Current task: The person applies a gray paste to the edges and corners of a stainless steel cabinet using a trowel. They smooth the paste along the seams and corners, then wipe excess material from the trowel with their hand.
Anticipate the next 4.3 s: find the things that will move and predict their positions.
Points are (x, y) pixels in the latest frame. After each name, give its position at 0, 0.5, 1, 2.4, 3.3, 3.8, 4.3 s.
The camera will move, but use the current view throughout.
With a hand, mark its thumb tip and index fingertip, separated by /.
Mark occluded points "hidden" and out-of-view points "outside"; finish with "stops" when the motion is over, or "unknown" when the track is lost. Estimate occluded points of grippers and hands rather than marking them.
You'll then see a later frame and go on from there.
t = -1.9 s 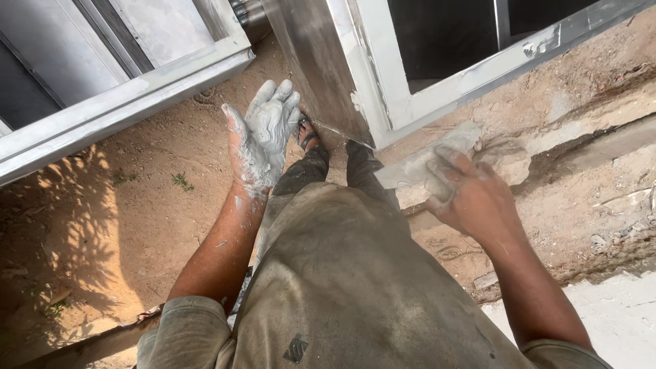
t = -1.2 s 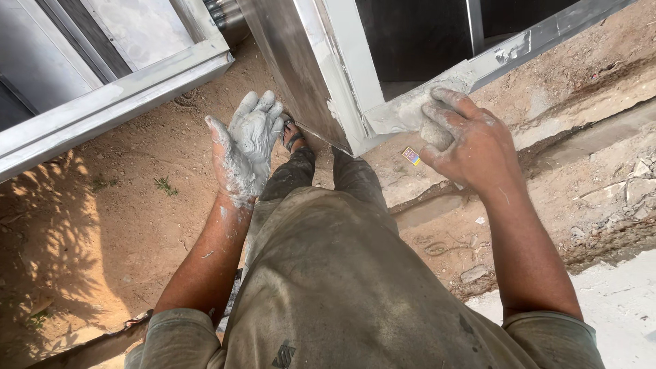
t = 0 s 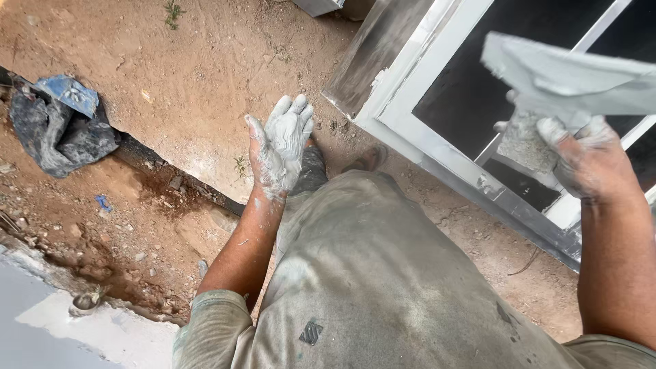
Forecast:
flat metal putty trowel: (559, 92) (413, 135) (508, 213) (472, 358) outside outside hidden
left hand: (243, 120)/(287, 96) (255, 120)/(291, 90) (275, 43)/(308, 31) (504, 218)/(526, 239) outside outside outside
right hand: (534, 126)/(524, 105) (410, 160)/(417, 145) (488, 237)/(482, 194) outside/(463, 366) outside outside outside

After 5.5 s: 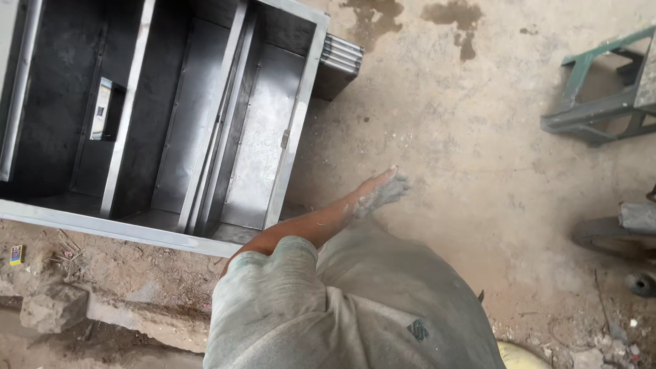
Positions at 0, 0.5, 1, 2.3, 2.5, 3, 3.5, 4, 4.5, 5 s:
left hand: (393, 170)/(407, 181) (382, 36)/(399, 39) outside outside outside outside outside outside outside outside
right hand: (484, 314)/(478, 317) (546, 74)/(542, 83) outside outside outside outside outside outside outside outside

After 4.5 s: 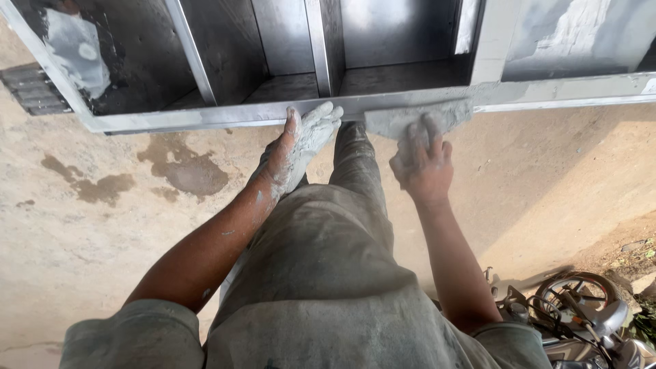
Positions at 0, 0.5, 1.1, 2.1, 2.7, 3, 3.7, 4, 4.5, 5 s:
flat metal putty trowel: (415, 121) (423, 113) (427, 113) (515, 121) (568, 103) (514, 130) (518, 110) (523, 98) (586, 109) (571, 131)
left hand: (287, 104)/(331, 100) (284, 109)/(328, 105) (304, 113)/(340, 110) (347, 111)/(377, 105) (379, 107)/(403, 103) (368, 111)/(395, 106) (343, 113)/(377, 102) (358, 111)/(389, 103) (396, 95)/(423, 88) (393, 79)/(421, 82)
right hand: (404, 144)/(414, 119) (411, 149)/(420, 121) (412, 147)/(425, 114) (495, 157)/(508, 129) (546, 138)/(568, 109) (498, 168)/(508, 141) (502, 147)/(515, 116) (507, 137)/(519, 105) (556, 148)/(575, 114) (560, 153)/(572, 124)

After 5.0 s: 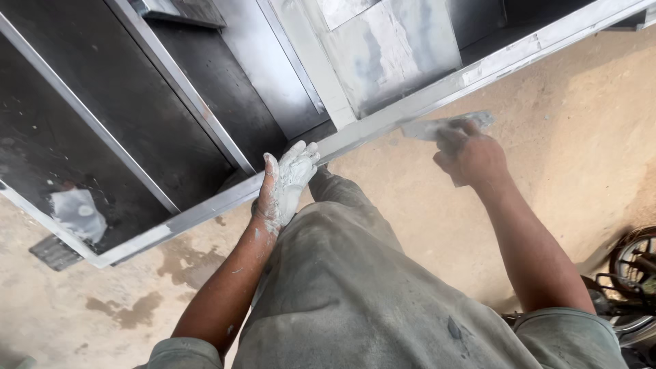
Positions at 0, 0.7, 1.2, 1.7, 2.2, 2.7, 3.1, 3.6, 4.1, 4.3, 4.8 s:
flat metal putty trowel: (443, 127) (478, 115) (376, 146) (257, 180) (308, 139) (357, 89) (348, 98) (348, 92) (332, 52) (334, 40) outside
left hand: (263, 153)/(302, 142) (193, 139)/(245, 134) (216, 130)/(254, 124) (124, 142)/(168, 129) (135, 169)/(189, 144) (225, 218)/(229, 162) (305, 225)/(307, 178) (305, 216)/(306, 169) (306, 219)/(305, 169) (302, 209)/(307, 160) (298, 204)/(303, 157)
right hand: (443, 147)/(443, 121) (457, 132)/(466, 109) (357, 163)/(365, 148) (267, 214)/(266, 172) (320, 168)/(316, 131) (395, 111)/(357, 94) (388, 101)/(360, 102) (388, 90)/(363, 93) (376, 49)/(349, 55) (367, 41)/(338, 47) outside

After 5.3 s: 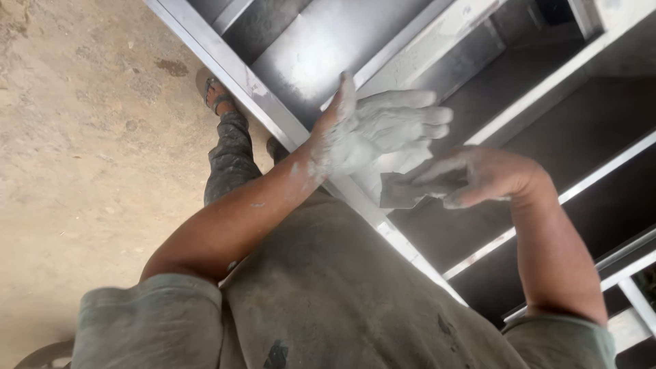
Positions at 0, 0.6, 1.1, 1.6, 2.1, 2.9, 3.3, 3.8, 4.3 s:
flat metal putty trowel: (412, 188) (452, 170) (461, 148) (434, 94) (433, 54) (489, 66) outside (530, 20) (549, 10)
left hand: (344, 77)/(426, 104) (414, 94)/(476, 89) (414, 8)/(458, 15) outside outside/(333, 18) outside/(360, 11) (345, 12)/(379, 40) outside/(376, 18) (291, 15)/(330, 33)
right hand: (451, 204)/(423, 175) (451, 194)/(450, 161) (442, 188)/(449, 149) (428, 144)/(421, 105) (433, 99)/(426, 70) (491, 101)/(485, 71) (505, 42)/(498, 12) (525, 65)/(521, 34) (539, 51)/(542, 14)

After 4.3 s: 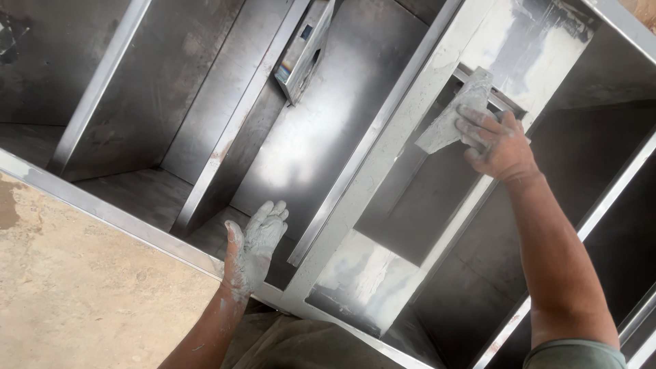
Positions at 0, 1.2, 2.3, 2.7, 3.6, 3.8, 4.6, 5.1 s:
flat metal putty trowel: (458, 113) (361, 204) (293, 260) (376, 143) outside (364, 365) (355, 300) outside
left hand: (225, 219)/(271, 201) outside/(115, 172) (261, 191)/(345, 219) (69, 17)/(204, 6) (115, 233)/(216, 218) (144, 264)/(232, 245) outside/(154, 359) (267, 332)/(290, 259)
right hand: (465, 147)/(454, 118) (355, 228)/(366, 211) (293, 304)/(296, 270) (387, 180)/(388, 134) outside/(350, 367) outside/(358, 352) (368, 331)/(355, 302) outside

